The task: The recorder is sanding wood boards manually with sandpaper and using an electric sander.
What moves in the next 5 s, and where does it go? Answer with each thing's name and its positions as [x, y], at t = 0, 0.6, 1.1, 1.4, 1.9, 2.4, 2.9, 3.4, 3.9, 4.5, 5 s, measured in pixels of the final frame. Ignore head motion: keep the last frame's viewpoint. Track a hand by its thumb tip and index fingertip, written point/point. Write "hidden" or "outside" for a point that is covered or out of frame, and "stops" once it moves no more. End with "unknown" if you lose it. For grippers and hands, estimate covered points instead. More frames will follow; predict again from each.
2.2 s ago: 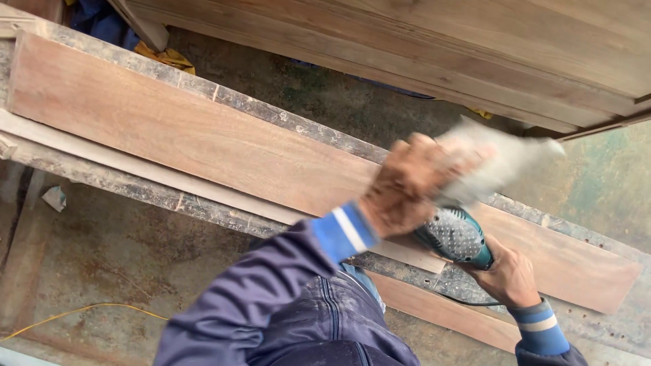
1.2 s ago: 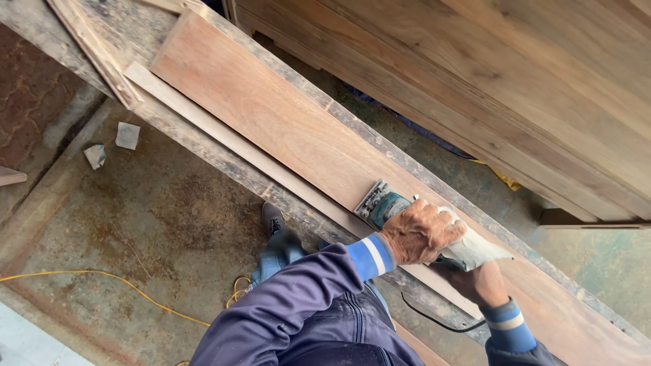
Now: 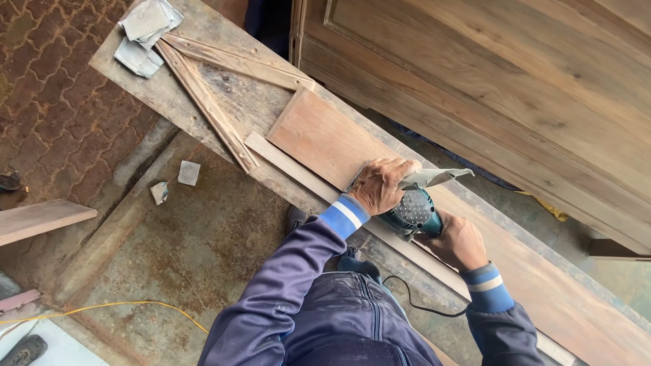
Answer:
teal electric sander: [407, 209] [323, 157] [283, 129] [323, 167] [417, 231] [489, 265] [468, 239] [411, 193] [359, 142] [331, 109] [420, 182]
large grey sandpaper sheet: [429, 177] [337, 126] [293, 91] [333, 134] [439, 208] [527, 254] [499, 222] [436, 170] [378, 105] [344, 67] [443, 149]
left hand: [403, 183]/[416, 166] [320, 131]/[321, 112] [275, 99]/[275, 83] [313, 139]/[315, 120] [421, 208]/[424, 191] [506, 249]/[516, 240] [480, 222]/[487, 208] [418, 174]/[418, 157] [355, 111]/[357, 93] [323, 79]/[320, 60] [419, 152]/[422, 136]
right hand: [416, 238]/[426, 221] [330, 180]/[343, 166] [295, 156]/[306, 138] [329, 195]/[347, 183] [424, 262]/[435, 246] [496, 298]/[507, 283] [477, 268]/[487, 248] [423, 223]/[431, 201] [369, 167]/[380, 146] [340, 135]/[351, 112] [429, 208]/[437, 186]

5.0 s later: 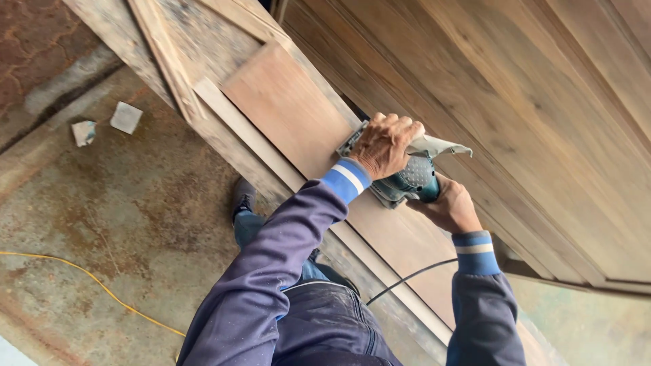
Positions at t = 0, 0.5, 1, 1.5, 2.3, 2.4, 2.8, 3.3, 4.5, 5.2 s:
teal electric sander: [405, 177] [490, 281] [491, 292] [439, 251] [332, 169] [319, 156] [280, 108] [254, 94] [331, 146] [469, 279]
large grey sandpaper sheet: [435, 146] [531, 276] [541, 293] [482, 240] [364, 138] [350, 123] [305, 60] [273, 45] [358, 106] [516, 273]
left hand: [410, 146]/[416, 129] [513, 264]/[509, 258] [523, 283]/[518, 278] [464, 236]/[465, 227] [345, 137]/[344, 122] [330, 124]/[330, 107] [283, 67]/[279, 48] [249, 57]/[243, 34] [334, 111]/[334, 93] [493, 266]/[495, 257]
right hand: [408, 205]/[419, 184] [495, 309]/[501, 294] [501, 323]/[512, 317] [449, 280]/[459, 270] [339, 199]/[354, 192] [325, 187]/[340, 177] [286, 139]/[300, 123] [266, 127]/[277, 109] [335, 175]/[348, 158] [472, 309]/[483, 300]

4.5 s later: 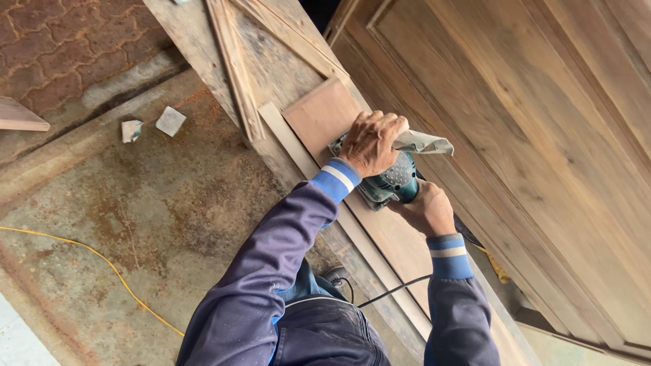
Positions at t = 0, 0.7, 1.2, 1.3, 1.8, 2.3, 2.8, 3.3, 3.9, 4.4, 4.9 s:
teal electric sander: [389, 177] [504, 320] outside outside [483, 336] [415, 262] [354, 186] [362, 200] [469, 345] outside outside
large grey sandpaper sheet: [421, 143] [557, 322] outside outside [531, 334] [451, 235] [386, 145] [390, 162] [509, 345] outside outside
left hand: [396, 145]/[400, 129] [532, 311]/[536, 302] outside outside [508, 329]/[508, 316] [427, 236]/[429, 222] [368, 148]/[361, 132] [368, 166]/[367, 142] [493, 341]/[491, 322] outside outside/[562, 364]
right hand: [389, 204]/[401, 189] [504, 351]/[514, 342] outside outside [485, 364]/[493, 353] [418, 291]/[432, 281] [355, 213]/[369, 203] [364, 225]/[376, 214] outside/[482, 359] outside outside

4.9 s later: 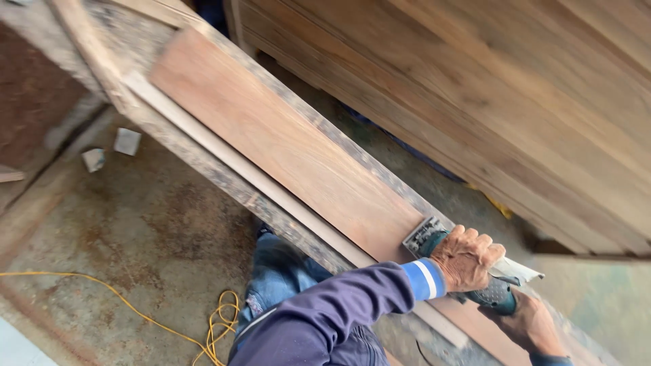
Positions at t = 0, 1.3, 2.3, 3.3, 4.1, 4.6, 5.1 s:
teal electric sander: [470, 277] [257, 129] [253, 136] outside outside stops
large grey sandpaper sheet: [513, 270] [264, 81] [200, 50] [333, 211] [342, 224] [274, 135] [270, 125]
small folded sandpaper piece: hidden hidden hidden [340, 219] [359, 242] [361, 215] [363, 206]
left hand: [489, 261]/[490, 256] [249, 93]/[241, 72] [183, 63]/[184, 54] [332, 214]/[334, 200] [334, 234]/[352, 233] [248, 142]/[278, 138] [248, 138]/[274, 130]
right hand: [480, 307]/[498, 297] [264, 152]/[278, 142] [280, 176]/[290, 163] outside [337, 255]/[376, 240] [351, 225]/[378, 221] [347, 207]/[374, 206]

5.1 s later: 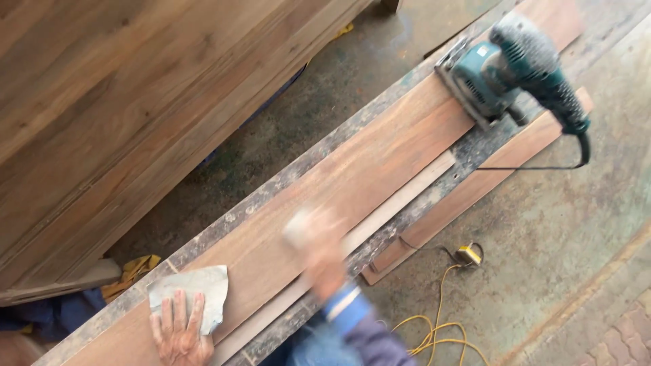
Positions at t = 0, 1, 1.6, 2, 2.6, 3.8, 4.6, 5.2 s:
large grey sandpaper sheet: [191, 297] [180, 315] [180, 309] [192, 306] [201, 297] [200, 304] [204, 306] outside
small folded sandpaper piece: [302, 229] [349, 153] [324, 230] [345, 204] [304, 186] [400, 169] [281, 233] [255, 235]
left hand: [201, 323]/[198, 295] [192, 324]/[186, 304] [193, 320]/[190, 302] [214, 322]/[199, 298] [218, 315]/[207, 285] [220, 317]/[208, 291] [219, 325]/[204, 296] outside
right hand: [300, 245]/[305, 219] [342, 173]/[345, 147] [316, 262]/[326, 221] [331, 231]/[335, 204] [304, 204]/[317, 168] [394, 183]/[406, 157] [281, 263]/[279, 221] [239, 265]/[243, 227]

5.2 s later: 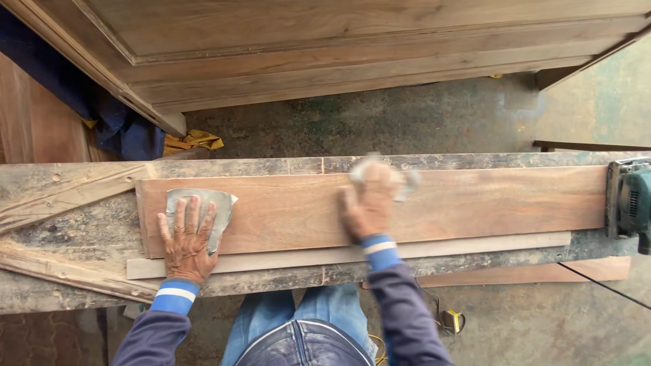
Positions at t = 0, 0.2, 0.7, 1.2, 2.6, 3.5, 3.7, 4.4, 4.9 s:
large grey sandpaper sheet: [200, 217] [203, 218] [192, 228] [199, 233] [201, 247] [210, 228] [247, 206] [282, 205] [275, 196]
small folded sandpaper piece: [378, 175] [320, 175] [226, 181] [232, 186] [222, 182] [391, 182] [323, 188] [455, 193] [452, 230]
left hand: [221, 235]/[214, 205] [210, 238]/[208, 205] [189, 252]/[211, 220] [193, 256]/[213, 223] [193, 271]/[204, 235] [228, 252]/[216, 217] [260, 229]/[254, 195] [290, 225]/[298, 197] [287, 220]/[289, 194]
right hand: [347, 189]/[374, 162] [302, 197]/[319, 167] [213, 204]/[224, 168] [219, 205]/[217, 178] [199, 191]/[188, 173] [379, 186]/[369, 171] [321, 196]/[313, 174] [445, 200]/[444, 179] [442, 237]/[440, 222]

